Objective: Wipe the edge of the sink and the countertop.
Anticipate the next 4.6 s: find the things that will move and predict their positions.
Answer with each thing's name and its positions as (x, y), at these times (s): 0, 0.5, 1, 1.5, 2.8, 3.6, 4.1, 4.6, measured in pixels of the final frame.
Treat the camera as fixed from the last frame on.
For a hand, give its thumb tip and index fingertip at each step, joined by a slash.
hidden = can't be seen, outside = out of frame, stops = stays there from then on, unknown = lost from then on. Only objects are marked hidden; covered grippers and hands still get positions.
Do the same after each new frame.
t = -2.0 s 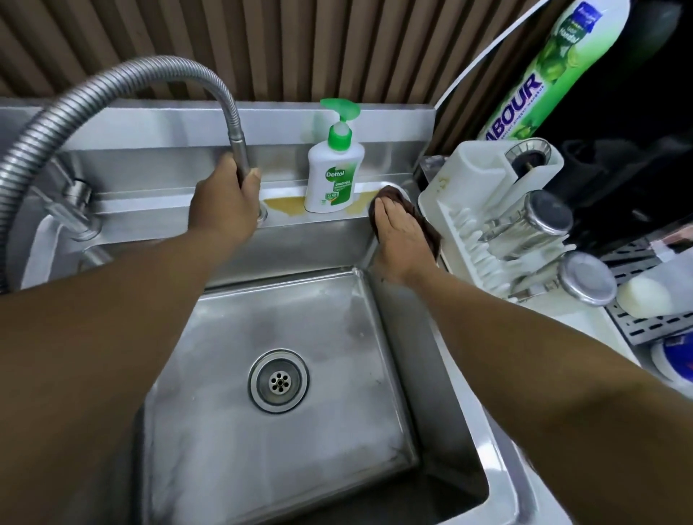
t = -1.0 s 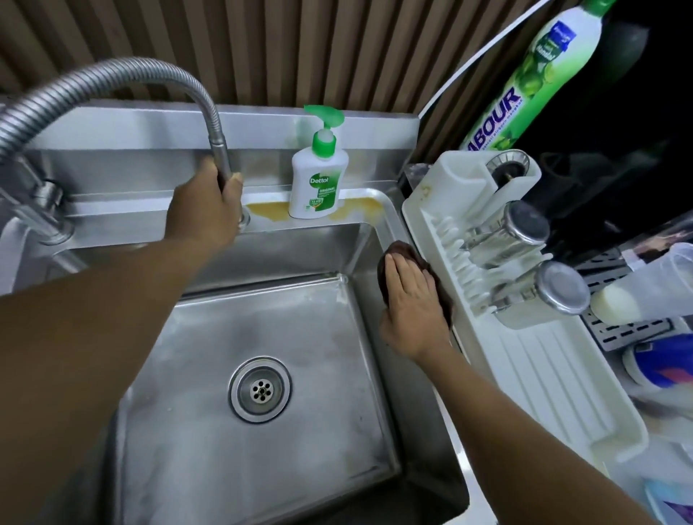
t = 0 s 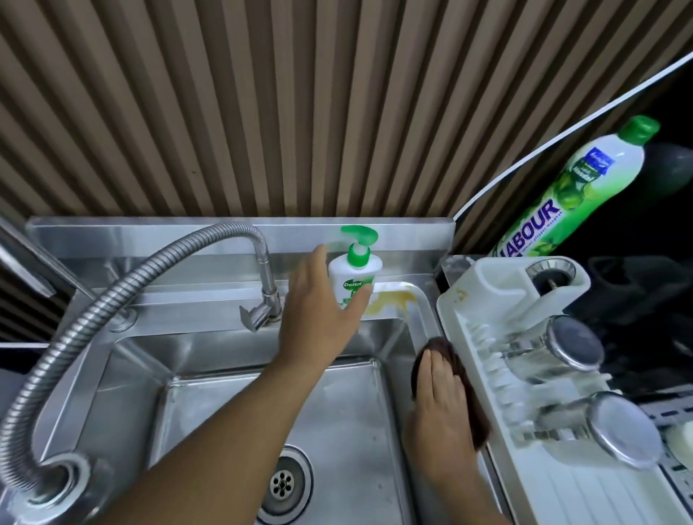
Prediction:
brown cleaning cloth: (449, 384) (420, 331) (328, 238) (361, 240) (373, 255) (309, 268) (336, 300) (319, 300)
white Dettol soap bottle with green pump: (354, 277) (313, 313) (251, 331) (230, 331) (220, 334) (222, 338) (230, 332) (217, 336)
left hand: (368, 289)/(331, 251) (331, 322)/(310, 302) (273, 339)/(247, 315) (250, 338)/(229, 315) (240, 355)/(216, 316) (235, 351)/(215, 327) (244, 346)/(225, 327) (240, 353)/(224, 320)
right hand: (427, 415)/(432, 357) (424, 351)/(431, 313) (324, 261)/(317, 218) (337, 257)/(346, 212) (389, 242)/(395, 242) (297, 293)/(289, 257) (311, 327)/(309, 299) (283, 327)/(286, 299)

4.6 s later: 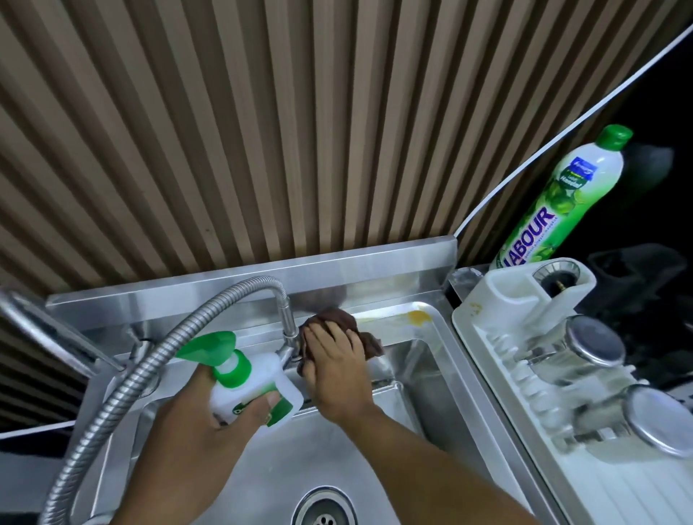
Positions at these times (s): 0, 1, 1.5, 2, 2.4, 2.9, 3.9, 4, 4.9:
brown cleaning cloth: (338, 332) (426, 323) (445, 342) (436, 309) (384, 320) (309, 340) (425, 317) (406, 313) (363, 337)
white Dettol soap bottle with green pump: (253, 389) (261, 392) (264, 391) (263, 393) (261, 394) (263, 395) (264, 395) (262, 396) (260, 402)
left hand: (280, 402)/(262, 373) (286, 408)/(263, 382) (287, 407)/(267, 380) (286, 410)/(265, 381) (283, 412)/(263, 388) (286, 416)/(267, 388) (288, 417)/(270, 389) (287, 412)/(277, 382) (280, 419)/(262, 395)
right hand: (308, 366)/(305, 336) (392, 333)/(417, 312) (428, 383)/(434, 342) (406, 334)/(431, 290) (372, 356)/(369, 301) (311, 351)/(293, 329) (393, 308)/(426, 296) (373, 314)/(403, 299) (344, 344)/(350, 326)

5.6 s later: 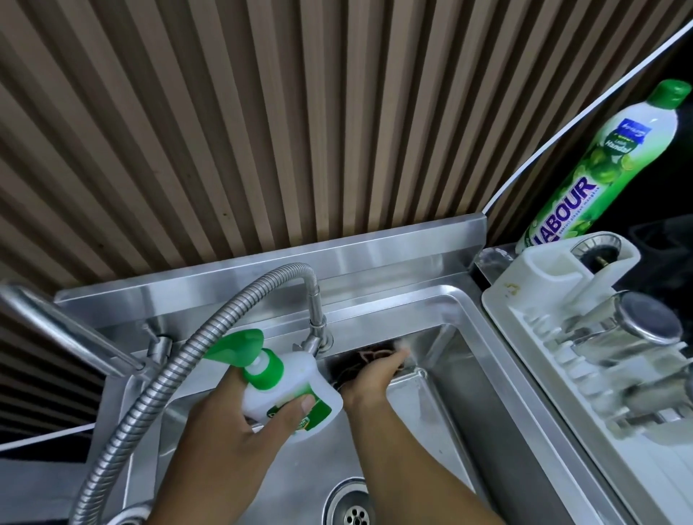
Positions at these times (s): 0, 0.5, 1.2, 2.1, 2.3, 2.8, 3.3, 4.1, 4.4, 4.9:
brown cleaning cloth: (366, 365) (390, 353) (449, 328) (498, 358) (463, 304) (431, 305) (390, 322) (486, 369) (479, 354) (466, 360)
white Dettol soap bottle with green pump: (289, 393) (284, 388) (286, 393) (291, 384) (286, 387) (289, 389) (293, 385) (396, 291) stops
left hand: (310, 407)/(289, 378) (307, 402)/(281, 368) (312, 409)/(297, 371) (310, 405)/(287, 382) (309, 404)/(287, 374) (308, 409)/(288, 373) (317, 400)/(295, 371) (416, 298)/(394, 276) (419, 302)/(396, 271) (412, 301)/(376, 266)
right hand: (400, 338)/(370, 332) (417, 339)/(405, 332) (466, 322)/(480, 313) (481, 397)/(481, 355) (436, 336)/(458, 293) (412, 336)/(425, 280) (389, 360)/(368, 300) (485, 429)/(489, 380) (444, 381)/(475, 334) (483, 350)/(466, 333)

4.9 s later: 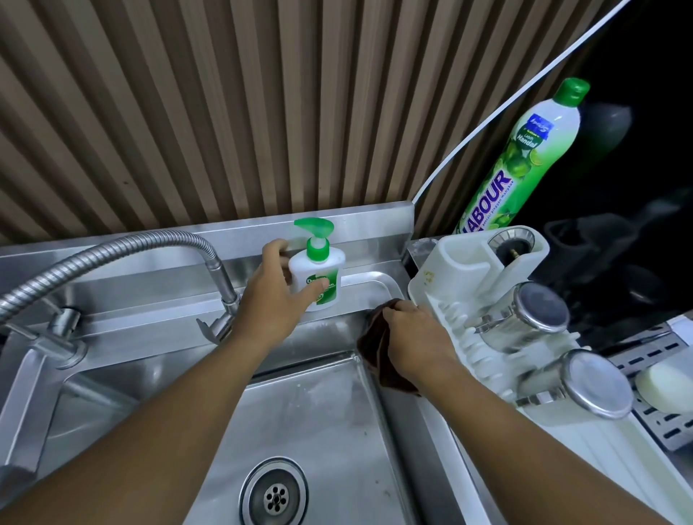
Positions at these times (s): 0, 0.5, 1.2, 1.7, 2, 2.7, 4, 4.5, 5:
brown cleaning cloth: (381, 344) (389, 336) (396, 353) (394, 336) (423, 413) outside outside outside outside
left hand: (326, 284)/(294, 248) (379, 330)/(379, 319) (409, 372)/(407, 359) (406, 339)/(395, 323) (448, 426)/(437, 400) outside outside outside outside
right hand: (397, 335)/(386, 318) (399, 329)/(391, 319) (408, 357)/(406, 341) (406, 352)/(396, 327) (440, 437)/(428, 397) outside outside outside outside

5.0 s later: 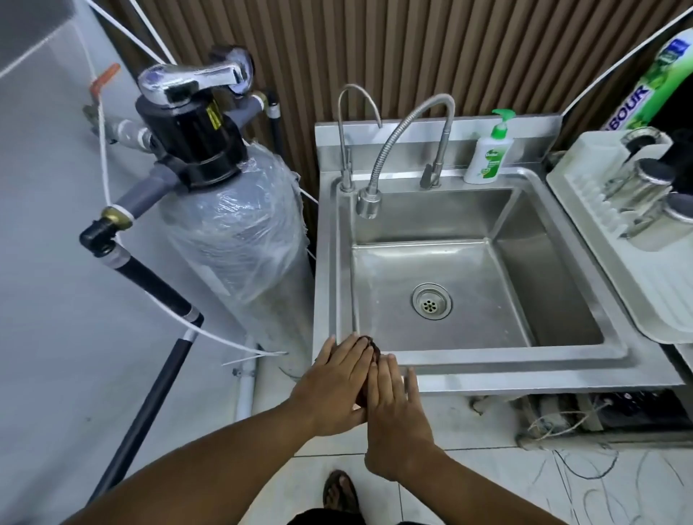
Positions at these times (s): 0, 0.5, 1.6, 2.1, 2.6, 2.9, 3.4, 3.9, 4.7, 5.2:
brown cleaning cloth: (366, 368) (334, 321) (339, 220) (339, 264) (358, 326) (396, 297) (467, 220) (484, 195) (476, 199) (458, 215)
left hand: (374, 406)/(370, 353) (335, 351)/(331, 315) (344, 239)/(332, 216) (349, 295)/(335, 267) (370, 329)/(365, 301) (382, 282)/(387, 283) (446, 183)/(432, 218) (443, 123)/(452, 133) (487, 144)/(504, 124) (475, 127)/(488, 121)
right hand: (376, 433)/(375, 361) (339, 379)/(338, 326) (366, 260)/(345, 222) (364, 313)/(347, 270) (365, 324)/(357, 328) (403, 273)/(398, 283) (490, 188)/(502, 217) (497, 140)/(491, 181) (499, 144)/(482, 127) (489, 193)/(474, 191)

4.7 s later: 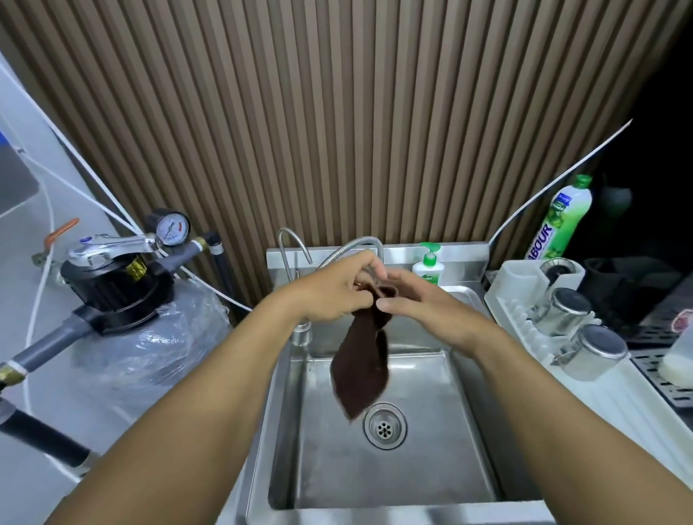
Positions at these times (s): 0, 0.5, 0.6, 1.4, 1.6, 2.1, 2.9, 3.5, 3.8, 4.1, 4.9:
brown cleaning cloth: (363, 352) (342, 370) (336, 359) (371, 374) (365, 340) (384, 351) (366, 326) (369, 317) (363, 346) (365, 335) (373, 352)
left hand: (370, 300)/(384, 284) (355, 288)/(365, 283) (356, 284)/(365, 282) (329, 324)/(322, 314) (312, 318)/(297, 310) (355, 285)/(345, 285) (363, 283)/(379, 277) (351, 249)/(362, 257) (352, 255)/(360, 262) (337, 258)/(349, 264) (350, 335)/(334, 337)
right hand: (375, 304)/(369, 283) (366, 352)/(363, 343) (359, 367)/(365, 356) (406, 332)/(416, 329) (419, 304)/(434, 306) (411, 295)/(418, 286) (389, 309)/(390, 318) (385, 316)/(378, 288) (377, 306)/(360, 309) (363, 337)/(350, 332) (386, 311)/(383, 318)

